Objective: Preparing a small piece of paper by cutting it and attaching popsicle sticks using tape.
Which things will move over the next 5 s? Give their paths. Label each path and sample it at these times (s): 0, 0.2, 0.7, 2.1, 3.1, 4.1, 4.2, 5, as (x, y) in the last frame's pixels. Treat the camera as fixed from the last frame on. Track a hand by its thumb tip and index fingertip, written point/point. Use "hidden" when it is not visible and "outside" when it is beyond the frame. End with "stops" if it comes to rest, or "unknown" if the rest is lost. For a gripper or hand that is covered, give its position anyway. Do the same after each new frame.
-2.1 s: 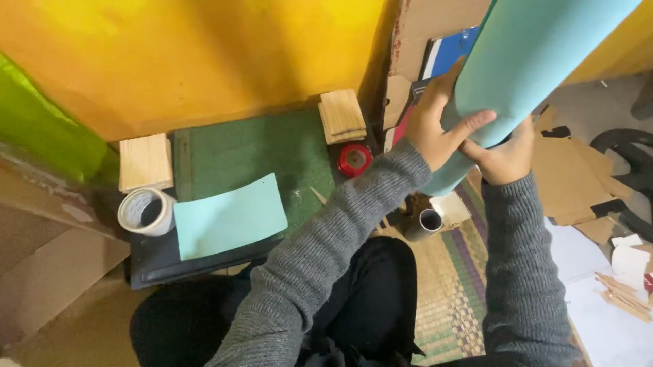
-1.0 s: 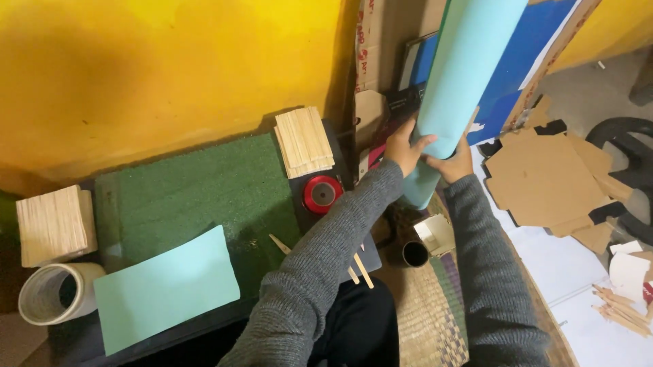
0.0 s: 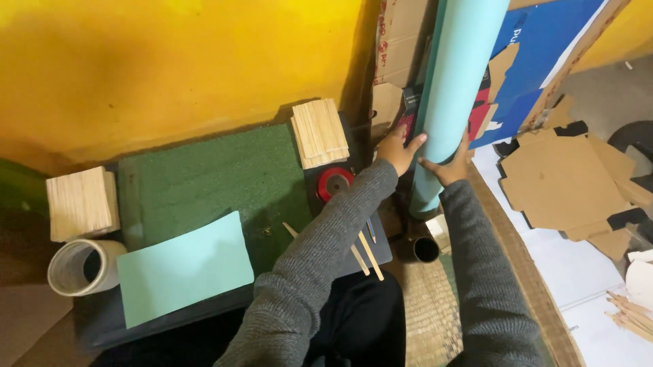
large roll of light blue paper: (456, 90) (454, 97) (475, 124) (317, 224) stops
small light blue paper sheet: (187, 269) (187, 269) (187, 269) (184, 275) (192, 258) (196, 258) (200, 256) (225, 245)
wooden popsicle stick: (370, 256) (370, 256) (370, 256) (372, 237) (257, 224) (255, 230) (255, 227) (170, 257)
left hand: (424, 133)/(402, 127) (412, 145)/(394, 139) (327, 225)/(323, 207) (218, 283)/(214, 266) (245, 255)/(250, 238) (158, 276)/(148, 265) (162, 274)/(154, 265) (176, 272)/(178, 267)
right hand: (419, 149)/(464, 116) (421, 154)/(473, 121) (441, 179)/(507, 147) (383, 247)/(391, 241) (275, 228)/(276, 221) (271, 235)/(273, 226) (273, 233)/(277, 219) (194, 259)/(191, 251)

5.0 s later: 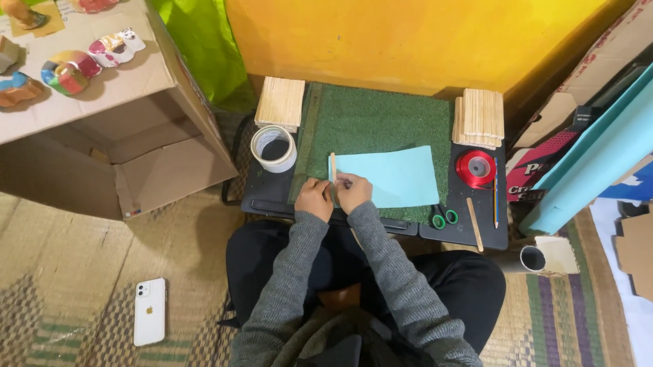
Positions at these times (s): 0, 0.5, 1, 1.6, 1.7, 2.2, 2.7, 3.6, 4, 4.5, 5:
small light blue paper sheet: (385, 178) (385, 188) (385, 189) (385, 186) (385, 185) (390, 165) stops
wooden popsicle stick: (333, 172) (332, 173) (332, 174) (331, 174) (331, 173) (337, 164) stops
left hand: (328, 186)/(328, 184) (328, 187)/(328, 185) (326, 200)/(327, 187) (326, 198)/(327, 186) (326, 196)/(326, 184) (332, 185)/(335, 170) (336, 190)/(335, 175) (340, 175)/(338, 172) (340, 179)/(337, 178) (339, 174)/(338, 170) (345, 164)/(335, 173)
right hand: (339, 184)/(337, 177) (334, 187)/(335, 184) (332, 187)/(335, 181) (331, 189)/(336, 176) (331, 189)/(335, 175) (343, 177)/(340, 162) (342, 178)/(340, 162) (359, 187)/(351, 176) (352, 187)/(347, 181) stops

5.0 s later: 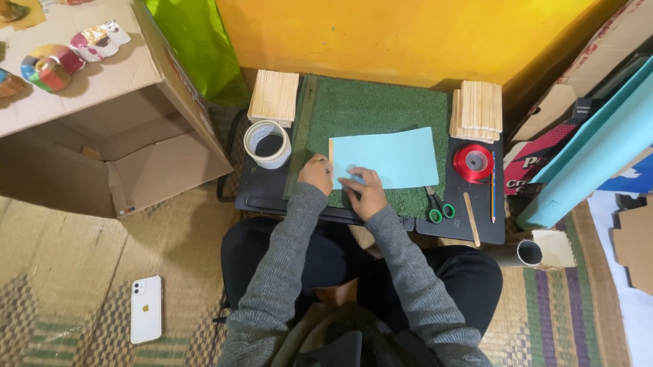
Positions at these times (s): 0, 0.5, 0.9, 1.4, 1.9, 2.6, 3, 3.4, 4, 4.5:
small light blue paper sheet: (384, 160) (382, 162) (383, 162) (383, 169) (386, 174) (387, 173) (388, 173) (385, 174) (356, 187) (363, 172)
wooden popsicle stick: (331, 158) (332, 159) (335, 161) (337, 160) (341, 158) (338, 158) (336, 160) (335, 151) (356, 136) (376, 123)
green-handled scissors: (437, 204) (437, 204) (437, 204) (437, 204) (437, 204) (440, 215) (450, 211) (442, 226) (468, 226) (412, 259)
left hand: (338, 162)/(327, 172) (332, 169)/(330, 173) (329, 170)/(324, 156) (326, 168)/(327, 162) (330, 169)/(332, 166) (331, 169)/(330, 165) (332, 172)/(330, 167) (349, 174)/(344, 161) (344, 139)/(347, 135) (362, 227)/(366, 238)
right hand: (347, 186)/(339, 179) (438, 199)/(439, 190) (438, 198)/(453, 189) (431, 195)/(438, 186) (429, 206)/(437, 197) (429, 221)/(445, 204) (439, 223)/(457, 205) (437, 237)/(446, 220) (480, 254)/(466, 217) (410, 276)/(402, 256)

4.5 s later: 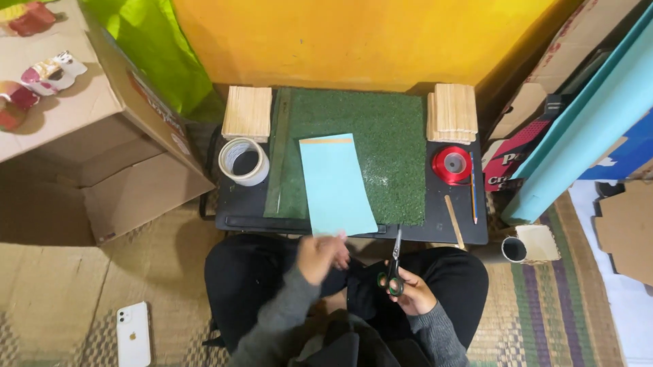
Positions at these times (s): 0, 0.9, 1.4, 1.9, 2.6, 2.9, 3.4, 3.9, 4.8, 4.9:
green-handled scissors: (394, 267) (374, 261) (376, 261) (376, 260) (375, 261) (375, 261) (374, 263) (373, 257) stops
left hand: (339, 241)/(344, 252) (358, 237)/(360, 241) (358, 238)/(359, 242) (360, 237)/(360, 242) (361, 238)/(362, 242) (361, 238)/(362, 242) (360, 239)/(360, 240) (362, 243)/(363, 246) (364, 247)/(362, 254) (364, 246)/(361, 254)
right hand: (394, 284)/(386, 263) (378, 271)/(371, 263) (379, 270)/(373, 262) (379, 270)/(372, 263) (378, 269)/(370, 267) (377, 270)/(371, 263) (373, 274)/(371, 263) (374, 268)/(370, 260) (370, 265)/(374, 256) (368, 266)/(374, 257)

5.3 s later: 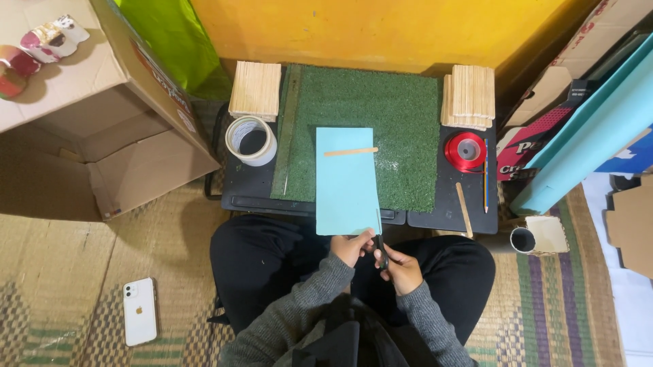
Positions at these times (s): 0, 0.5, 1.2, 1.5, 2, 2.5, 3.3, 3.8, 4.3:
small light blue paper sheet: (347, 181) (352, 184) (350, 184) (344, 181) (339, 180) (342, 179) (342, 179) (338, 169) (352, 184)
wooden popsicle stick: (351, 152) (351, 152) (351, 152) (351, 152) (351, 152) (345, 139) (427, 167) stops
green-handled scissors: (382, 243) (384, 241) (383, 240) (384, 276) (395, 149) (367, 144) (441, 176) (383, 244) (389, 222)
left hand: (372, 233)/(368, 240) (373, 238)/(371, 242) (373, 238)/(369, 243) (367, 234)/(367, 234) (362, 232)/(360, 238) (364, 231)/(362, 237) (366, 231)/(365, 240) (348, 214)/(346, 228) (368, 235)/(363, 234)
right hand: (374, 253)/(381, 244) (378, 248)/(381, 242) (376, 250)/(381, 242) (388, 300)/(384, 282) (392, 155)/(397, 136) (380, 155)/(377, 140) (434, 190)/(444, 179) (380, 254)/(378, 247) (373, 230)/(388, 219)

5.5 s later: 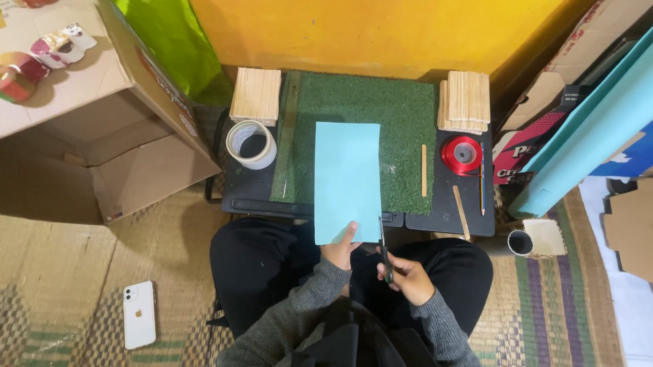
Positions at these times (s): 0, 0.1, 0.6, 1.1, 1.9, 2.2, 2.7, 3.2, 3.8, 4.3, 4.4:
small light blue paper sheet: (347, 182) (350, 183) (348, 181) (354, 181) (358, 185) (359, 185) (362, 188) (364, 191) (367, 192) (367, 193) (369, 197)
green-handled scissors: (385, 253) (384, 252) (383, 258) (391, 250) (389, 242) (388, 242) (391, 241) (391, 239) (394, 237) stops
left hand: (354, 228)/(341, 217) (356, 229)/(344, 218) (353, 228)/(340, 216) (357, 228)/(345, 215) (367, 229)/(346, 221) (369, 229)/(346, 222) (370, 232)/(349, 226) (370, 232)/(348, 228) (373, 238)/(351, 229) (373, 239)/(354, 234) (375, 242)/(356, 236)
right hand: (382, 268)/(377, 250) (381, 267)/(377, 250) (381, 270)/(376, 276) (389, 262)/(381, 252) (381, 253)/(381, 245) (381, 254)/(385, 240) (383, 251)/(386, 237) (384, 250)/(387, 235) (384, 248)/(389, 234) stops

